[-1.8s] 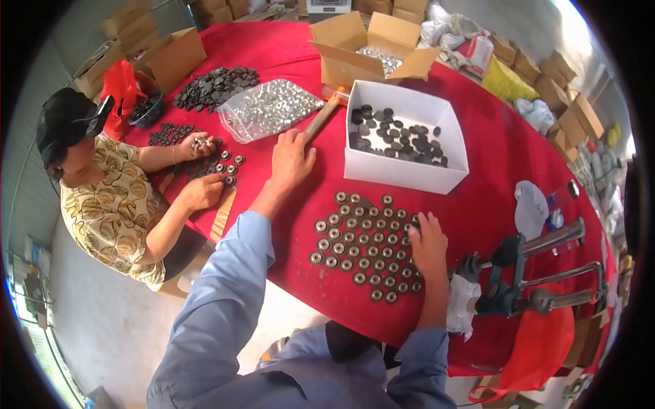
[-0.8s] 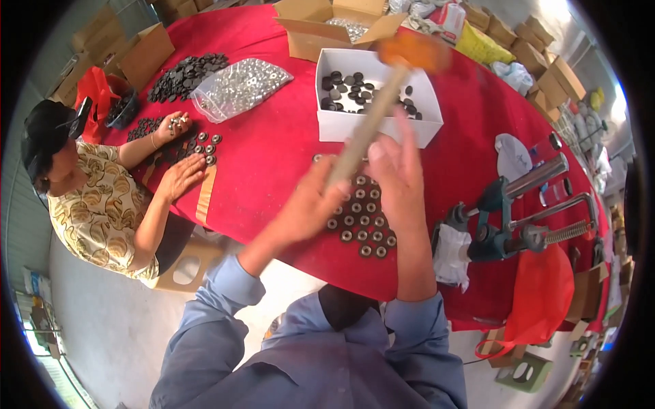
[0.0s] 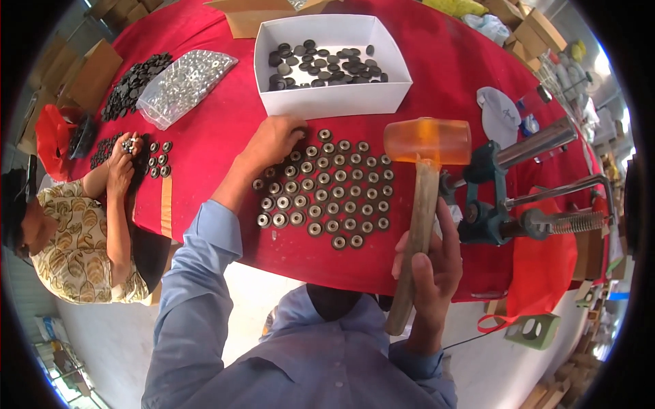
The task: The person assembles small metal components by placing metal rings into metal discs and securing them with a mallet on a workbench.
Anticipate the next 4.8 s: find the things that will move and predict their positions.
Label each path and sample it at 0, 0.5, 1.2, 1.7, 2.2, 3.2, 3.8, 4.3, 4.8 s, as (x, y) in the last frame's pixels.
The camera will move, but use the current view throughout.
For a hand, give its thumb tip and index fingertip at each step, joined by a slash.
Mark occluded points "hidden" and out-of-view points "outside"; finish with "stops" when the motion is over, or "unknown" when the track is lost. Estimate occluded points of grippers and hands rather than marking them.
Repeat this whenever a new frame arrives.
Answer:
orange-headed mallet with wooden handle: (425, 187) (430, 191) (423, 184) (407, 180) (417, 203) (416, 220) (414, 235) (413, 260) (396, 275)
left hand: (300, 137)/(306, 128) (323, 137)/(327, 125) (327, 185)/(334, 143) (329, 200)/(332, 145) (307, 198)/(306, 142) (307, 197)/(311, 141) unknown
right hand: (417, 256)/(438, 200) (420, 259)/(444, 207) (421, 218)/(437, 182) (404, 210)/(413, 175) (417, 233)/(430, 200) (412, 253)/(424, 223) (408, 269)/(422, 240) (406, 294)/(423, 266) (389, 311)/(402, 280)

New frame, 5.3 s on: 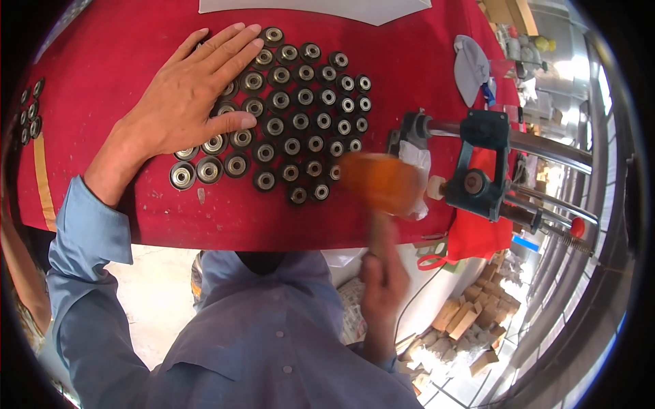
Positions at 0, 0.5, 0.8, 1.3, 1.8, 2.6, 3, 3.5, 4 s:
orange-headed mallet with wooden handle: (381, 212) (366, 186) (415, 181) (423, 156) (403, 122) (402, 106) (404, 128) (401, 160) (368, 183)
right hand: (371, 257)/(386, 224) (362, 230)/(375, 197) (405, 225)/(425, 190) (408, 199)/(424, 164) (395, 162)/(413, 126) (400, 148)/(413, 109) (397, 172)/(409, 133) (391, 207)/(406, 168) (370, 229)/(382, 193)

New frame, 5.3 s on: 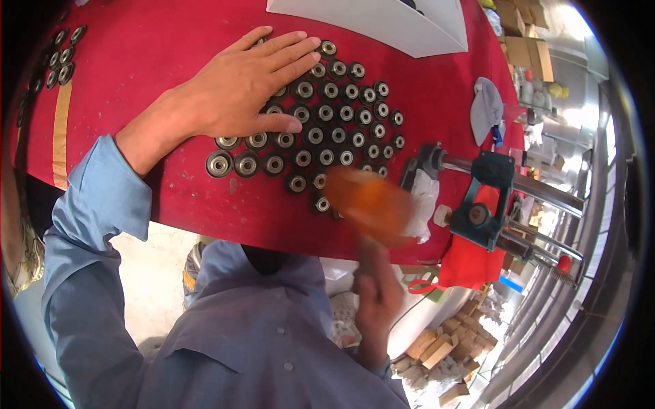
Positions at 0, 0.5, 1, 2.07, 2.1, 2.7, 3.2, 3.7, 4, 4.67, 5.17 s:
orange-headed mallet with wooden handle: (368, 231) (360, 196) (373, 173) (425, 106) (418, 101) (373, 97) (368, 126) (362, 147) (408, 163) (357, 177) (346, 195)
right hand: (367, 274)/(379, 241) (361, 240)/(373, 205) (375, 223)/(386, 190) (415, 142)/(429, 108) (414, 136)/(429, 103) (379, 143)/(389, 107) (376, 171)/(386, 133) (371, 198)/(379, 162) (402, 215)/(420, 176) (365, 222)/(378, 188) (351, 242)/(358, 208)

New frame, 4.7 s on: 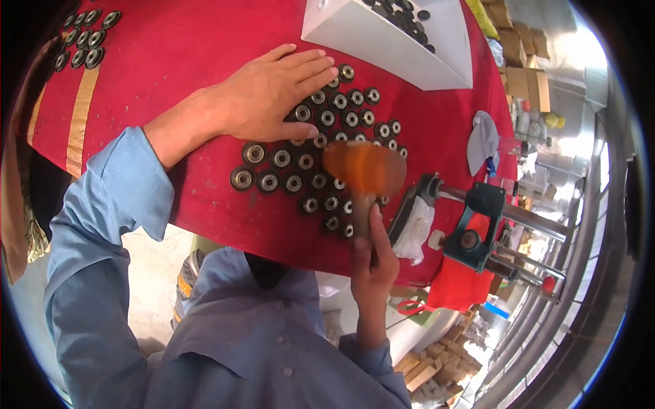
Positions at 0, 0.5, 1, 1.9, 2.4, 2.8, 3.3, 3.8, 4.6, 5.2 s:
orange-headed mallet with wooden handle: (362, 199) (349, 215) (343, 239) (352, 203) (379, 178) (383, 161) (398, 125) (395, 113) (348, 131) (378, 180)
right hand: (367, 240)/(382, 210) (351, 259)/(360, 227) (346, 276)/(355, 247) (360, 247)/(373, 212) (375, 221)/(388, 188) (384, 201)/(400, 168) (397, 163)/(410, 129) (397, 152)/(408, 116) (358, 181)/(366, 145) (372, 222)/(382, 186)

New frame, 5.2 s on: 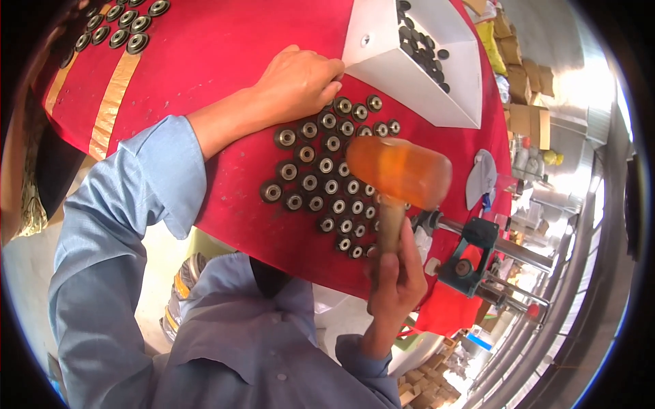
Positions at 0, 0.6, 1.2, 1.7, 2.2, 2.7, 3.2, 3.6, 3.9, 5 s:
orange-headed mallet with wooden handle: (392, 210) (341, 220) (348, 251) (376, 231) (364, 201) (343, 164) (389, 157) (388, 145) (367, 129) (366, 209)
left hand: (337, 86)/(332, 79) (336, 84)/(330, 78) (337, 84)/(331, 78) (338, 86)/(334, 80) (337, 86)/(332, 80) (337, 54)/(338, 56) (341, 54)/(338, 54) (338, 47)/(336, 47) (332, 38)/(333, 39) (332, 68)/(338, 62)
right hand: (382, 247)/(395, 216) (345, 267)/(355, 237) (348, 297)/(355, 267) (355, 273)/(371, 242) (354, 245)/(368, 213) (354, 212)/(364, 177) (390, 202)/(406, 167) (386, 185)/(400, 152) (371, 172)/(381, 137) (363, 263)/(381, 229)

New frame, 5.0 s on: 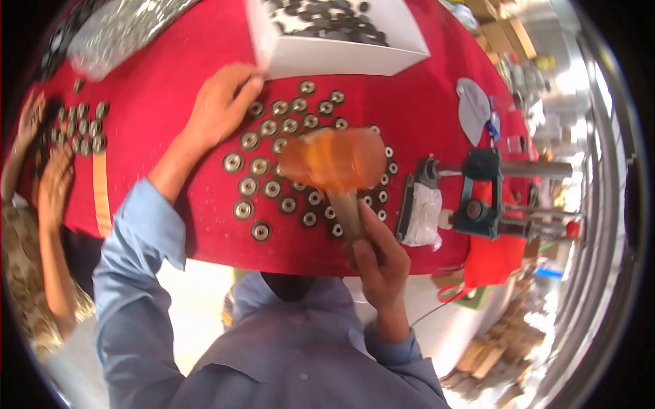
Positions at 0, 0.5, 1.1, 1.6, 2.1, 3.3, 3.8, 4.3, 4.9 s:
orange-headed mallet with wooden handle: (341, 192) (407, 233) (422, 191) (413, 197) (415, 212) (414, 229) (396, 242) (394, 238) (396, 244)
left hand: (258, 82)/(264, 73) (291, 127)/(305, 87) (315, 152)/(337, 107) (315, 147)/(338, 102) (249, 242)/(219, 177) (250, 211)/(229, 159) unknown
right hand: (359, 244)/(362, 205) (406, 264)/(413, 239) (401, 248)/(422, 216) (399, 246)/(415, 216) (407, 261)/(419, 230) (410, 276)/(419, 245) (399, 282)/(407, 252) (393, 283)/(401, 254) (394, 288)/(402, 259)

